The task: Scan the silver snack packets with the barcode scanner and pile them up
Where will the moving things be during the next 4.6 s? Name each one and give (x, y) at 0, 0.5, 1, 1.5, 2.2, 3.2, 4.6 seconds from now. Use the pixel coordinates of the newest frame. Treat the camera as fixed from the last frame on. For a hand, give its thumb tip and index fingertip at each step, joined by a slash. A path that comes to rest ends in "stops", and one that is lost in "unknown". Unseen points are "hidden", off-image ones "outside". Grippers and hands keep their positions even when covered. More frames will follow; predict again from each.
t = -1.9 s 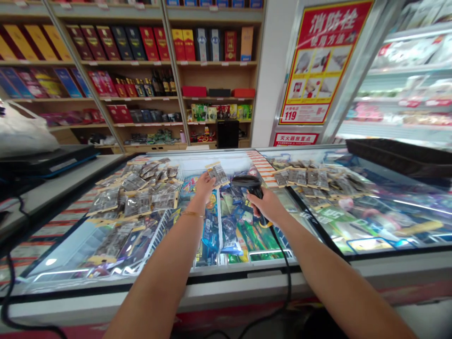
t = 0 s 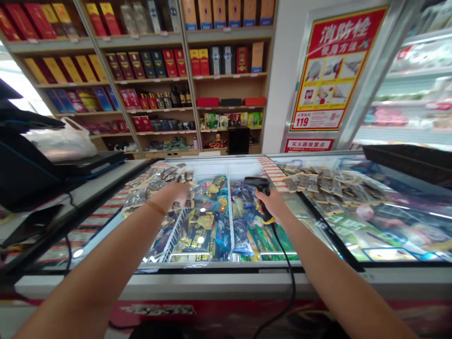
black and yellow barcode scanner: (262, 190) (265, 191) (267, 189) (265, 191) (259, 194) (261, 193) (329, 177)
silver snack packet: hidden (223, 192) (237, 189) (230, 179) (226, 182) (225, 181) hidden
right hand: (253, 191)/(259, 193) (256, 195)/(263, 196) (258, 194)/(264, 195) (256, 195)/(262, 197) (253, 201)/(259, 202) (256, 199)/(260, 201) (317, 181)/(323, 183)

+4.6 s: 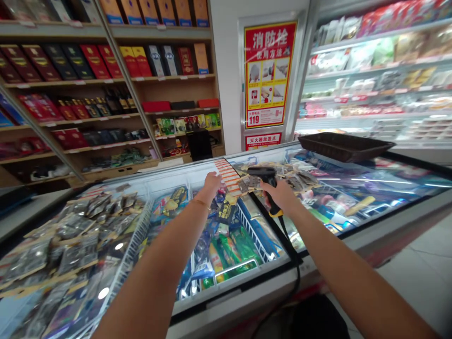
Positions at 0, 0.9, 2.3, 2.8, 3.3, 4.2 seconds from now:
black and yellow barcode scanner: (267, 180) (215, 203) (208, 210) (206, 209) (234, 193) (289, 180)
silver snack packet: hidden hidden hidden (172, 196) (184, 193) hidden
left hand: (217, 177)/(213, 175) (163, 210)/(156, 207) unknown
right hand: (258, 185)/(263, 186) (208, 209)/(214, 210) (202, 219)/(208, 220) (201, 220)/(206, 220) (227, 199)/(234, 201) (279, 185)/(286, 187)

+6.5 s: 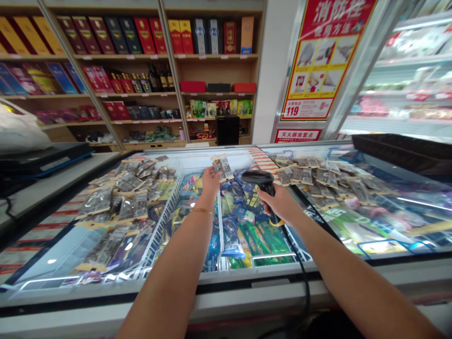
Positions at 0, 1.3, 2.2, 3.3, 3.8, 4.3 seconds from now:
black and yellow barcode scanner: (263, 184) (333, 172) (349, 169) (256, 181) (259, 181) (253, 186)
silver snack packet: (222, 168) (250, 162) hidden hidden hidden hidden
silver snack packet: hidden hidden hidden (194, 184) (204, 181) (217, 173)
left hand: (219, 173)/(216, 169) (252, 167)/(244, 162) (274, 162)/(266, 153) (188, 177)/(180, 176) (208, 186)/(201, 184) (218, 178)/(214, 170)
right hand: (256, 191)/(262, 194) (319, 177)/(328, 181) (333, 172)/(342, 175) (247, 186)/(253, 188) (251, 185)/(257, 187) (245, 193)/(252, 195)

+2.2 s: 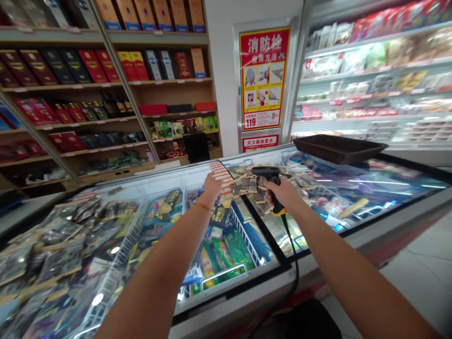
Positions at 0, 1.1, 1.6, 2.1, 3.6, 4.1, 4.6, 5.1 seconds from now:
black and yellow barcode scanner: (271, 179) (200, 204) (202, 203) (198, 209) (219, 198) (309, 179) (299, 182) (218, 191)
silver snack packet: hidden (150, 215) (160, 210) (170, 200) (176, 198) (251, 168) hidden hidden
left hand: (225, 178)/(217, 171) (140, 210)/(133, 210) (163, 215)/(157, 214) (172, 204)/(168, 197) (178, 203)/(170, 193) (255, 171)/(249, 163) (257, 172)/(250, 163) (165, 203)/(158, 196)
right hand: (262, 183)/(268, 185) (191, 211)/(199, 211) (195, 209)/(201, 210) (191, 218)/(197, 219) (210, 205)/(217, 206) (295, 184)/(303, 187) (288, 186)/(295, 188) (211, 196)/(216, 198)

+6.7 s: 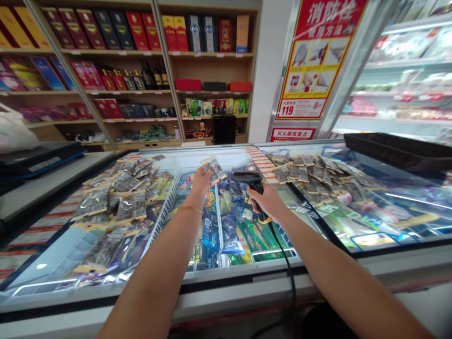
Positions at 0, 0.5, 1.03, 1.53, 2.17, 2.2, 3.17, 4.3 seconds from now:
black and yellow barcode scanner: (254, 184) (247, 186) (247, 187) (249, 186) (339, 166) (347, 167) (308, 166) (257, 180)
silver snack packet: (214, 169) (215, 171) (216, 171) (215, 171) (269, 158) (276, 156) hidden hidden
left hand: (214, 171)/(209, 167) (215, 172)/(210, 168) (216, 171)/(211, 168) (215, 172)/(211, 168) (269, 156)/(263, 154) (275, 155)/(269, 152) unknown
right hand: (245, 191)/(251, 192) (242, 197)/(247, 199) (242, 196)/(248, 199) (242, 196)/(249, 197) (325, 171)/(330, 176) (333, 171)/(338, 176) (294, 170)/(300, 173) (246, 184)/(253, 186)

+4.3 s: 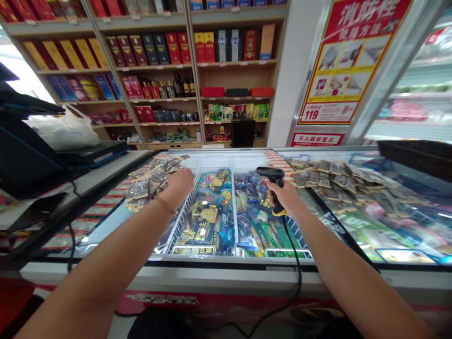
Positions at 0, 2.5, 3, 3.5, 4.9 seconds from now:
black and yellow barcode scanner: (275, 180) (396, 171) (417, 175) (324, 167) (274, 178)
left hand: (196, 180)/(192, 176) (306, 160)/(296, 153) (327, 155)/(318, 149) (266, 164)/(260, 158) (175, 177)/(170, 160)
right hand: (264, 183)/(270, 185) (376, 174)/(385, 178) (393, 178)/(401, 182) (311, 171)/(318, 174) (263, 180)/(270, 183)

